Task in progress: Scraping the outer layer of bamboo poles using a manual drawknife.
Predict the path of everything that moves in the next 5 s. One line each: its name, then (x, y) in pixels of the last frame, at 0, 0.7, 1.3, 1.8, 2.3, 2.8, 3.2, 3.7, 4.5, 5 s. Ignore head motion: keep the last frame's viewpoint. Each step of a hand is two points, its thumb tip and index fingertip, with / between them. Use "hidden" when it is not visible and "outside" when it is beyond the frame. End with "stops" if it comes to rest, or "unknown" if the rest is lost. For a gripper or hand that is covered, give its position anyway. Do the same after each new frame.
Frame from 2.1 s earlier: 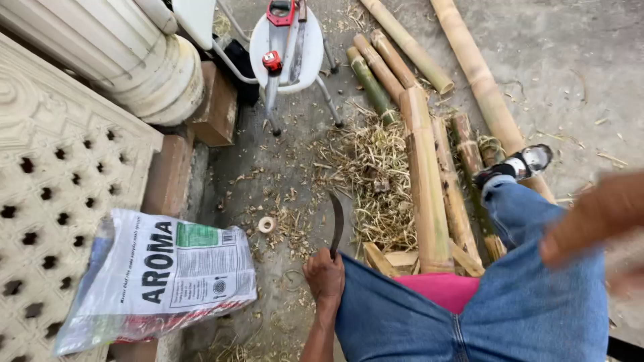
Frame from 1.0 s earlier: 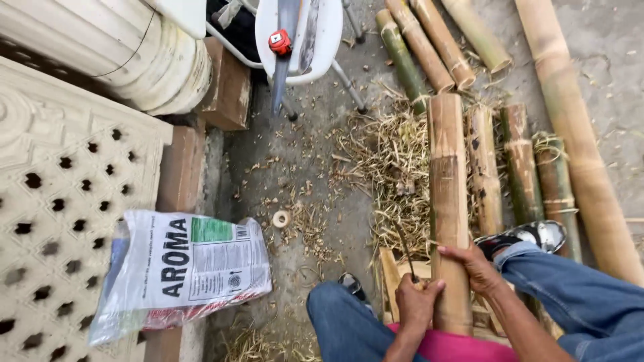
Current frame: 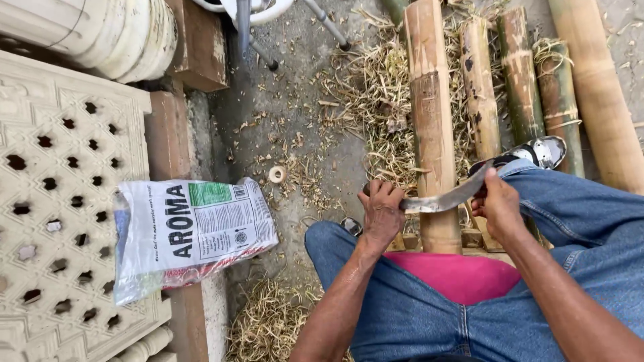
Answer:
curved steel knife: (435, 204) (419, 180) (411, 86) (410, 199) (405, 115) (404, 128) (397, 98) (399, 76) (405, 160) (399, 80)
left hand: (400, 204)/(401, 199) (388, 153)/(382, 161) (380, 66)/(375, 79) (388, 169)/(377, 179) (381, 91)/(372, 105) (379, 106)/(375, 116) (371, 72)/(367, 83) (373, 65)/(369, 76) (384, 130)/(378, 140) (375, 53)/(369, 65)
right hand: (495, 171)/(477, 187) (471, 153)/(464, 174) (466, 55)/(458, 75) (461, 172)/(452, 192) (460, 85)/(446, 106) (454, 93)/(446, 109) (446, 65)/(443, 77) (478, 47)/(455, 72) (463, 136)/(450, 158) (455, 53)/(442, 77)

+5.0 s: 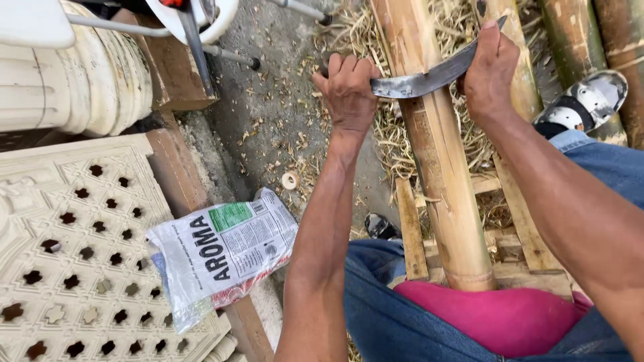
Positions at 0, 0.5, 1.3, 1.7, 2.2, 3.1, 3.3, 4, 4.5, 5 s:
curved steel knife: (415, 85) (450, 227) (423, 97) (426, 118) (444, 192) (395, 45) (416, 108) outside (401, 50) (380, 9)
left hand: (374, 60)/(370, 77) (416, 202)/(410, 212) (386, 64)/(380, 81) (393, 99)/(388, 113) (413, 162)/(406, 175) (363, 20)/(362, 36) (382, 73)/(377, 92) outside (361, 21)/(357, 43) outside/(341, 10)
right hand: (495, 24)/(479, 59) (517, 186)/(504, 208) (503, 47)/(480, 72) (502, 65)/(485, 90) (520, 156)/(500, 178) outside/(454, 8) (489, 43)/(472, 69) outside outside/(463, 18) outside

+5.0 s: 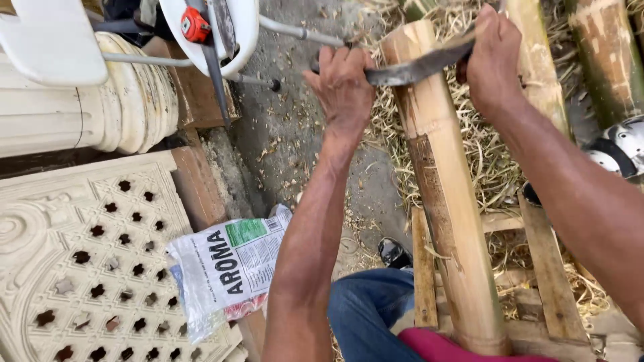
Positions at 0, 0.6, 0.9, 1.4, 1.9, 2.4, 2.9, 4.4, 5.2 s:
curved steel knife: (404, 73) (420, 142) (408, 72) (419, 128) (398, 72) (395, 61) (420, 134) (423, 136) (397, 44)
left hand: (371, 51)/(364, 72) (378, 108)/(379, 118) (369, 48)/(365, 63) (378, 100)/(371, 117) (363, 59)/(362, 75) (362, 43)/(358, 61) (378, 120)/(376, 139) (379, 125)/(381, 145) (360, 38)/(359, 56)
right hand: (484, 17)/(470, 45) (509, 76)/(487, 106) (494, 8)/(477, 37) (507, 74)/(491, 101) outside/(468, 26) outside/(466, 3) (497, 53)/(485, 82) (486, 45)/(484, 76) outside

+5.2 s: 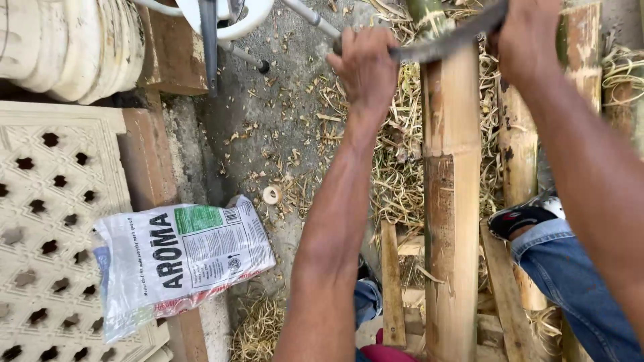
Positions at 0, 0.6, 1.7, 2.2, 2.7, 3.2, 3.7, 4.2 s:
curved steel knife: (429, 51) (429, 228) (450, 263) (441, 187) (448, 348) (448, 251) (435, 132) (426, 72)
left hand: (401, 35)/(394, 53) (396, 238)/(389, 252) (415, 230)/(407, 242) (411, 166)/(402, 174) (413, 313)/(403, 325) (412, 218)/(404, 230) (398, 109)/(393, 117) (391, 73)/(389, 83)
right hand: (501, 15)/(511, 2) (572, 244)/(547, 246) (527, 232)/(511, 253) (519, 146)/(507, 166) (517, 327)/(503, 342) (529, 223)/(511, 244) (527, 89)/(511, 114) (523, 39)/(511, 72)

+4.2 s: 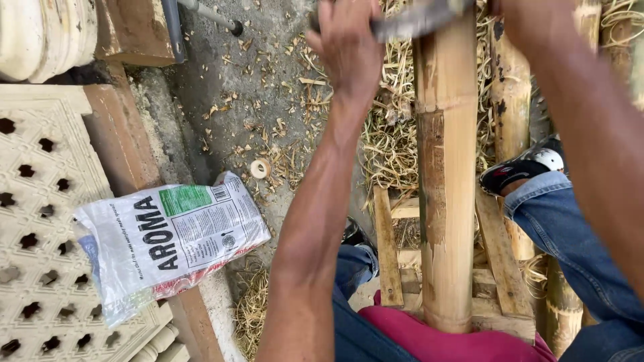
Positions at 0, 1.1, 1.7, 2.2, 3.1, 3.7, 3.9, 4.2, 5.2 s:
curved steel knife: (415, 20) (381, 36) (410, 102) (457, 325) (452, 241) (450, 238) (449, 186) (451, 151) (448, 156)
thick partly peeled bamboo pole: (447, 156) (447, 156) (461, 189) (463, 179) stops
left hand: (376, 24)/(373, 36) (401, 68)/(405, 83) (423, 143)/(429, 159) (427, 302)/(414, 307) (419, 221)/(412, 228) (417, 206)/(406, 217) (415, 154)/(405, 165) (411, 135)/(407, 146) (414, 144)/(409, 154)
right hand: outside/(510, 16) (458, 96)/(501, 75) (445, 236)/(461, 204) (545, 286)/(522, 294) (544, 196)/(525, 216) (550, 200)/(524, 217) (555, 137)/(531, 158) (555, 96)/(536, 119) (551, 103)/(532, 133)

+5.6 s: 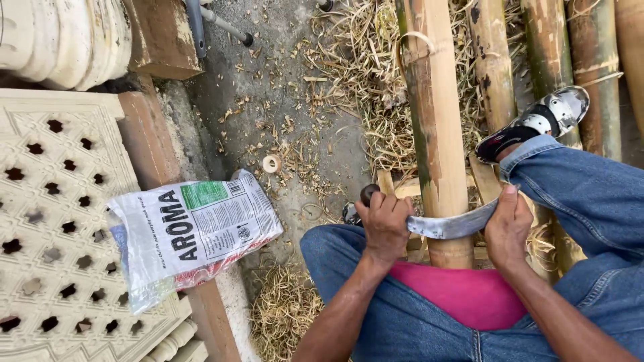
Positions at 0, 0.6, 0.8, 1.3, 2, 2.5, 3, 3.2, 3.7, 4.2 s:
curved steel knife: (443, 228) (428, 119) (423, 81) (424, 85) (420, 103) (432, 167) (426, 150) (423, 85) (439, 202) (430, 157)
left hand: (411, 198)/(405, 209) (399, 87)/(390, 104) (391, 50)/(384, 66) (394, 75)/(389, 81) (385, 86)/(383, 99) (394, 152)/(396, 157) (394, 129)/(391, 141) (391, 67)/(387, 83) (407, 181)/(403, 191) (394, 135)/(390, 148)
right hand: (511, 186)/(499, 209) (511, 63)/(495, 90) (508, 19)/(495, 50) (503, 17)/(491, 42) (497, 26)/(483, 51) (504, 103)/(495, 126) (499, 79)/(492, 105) (504, 8)/(493, 28) (505, 144)/(502, 160) (499, 89)/(494, 112)

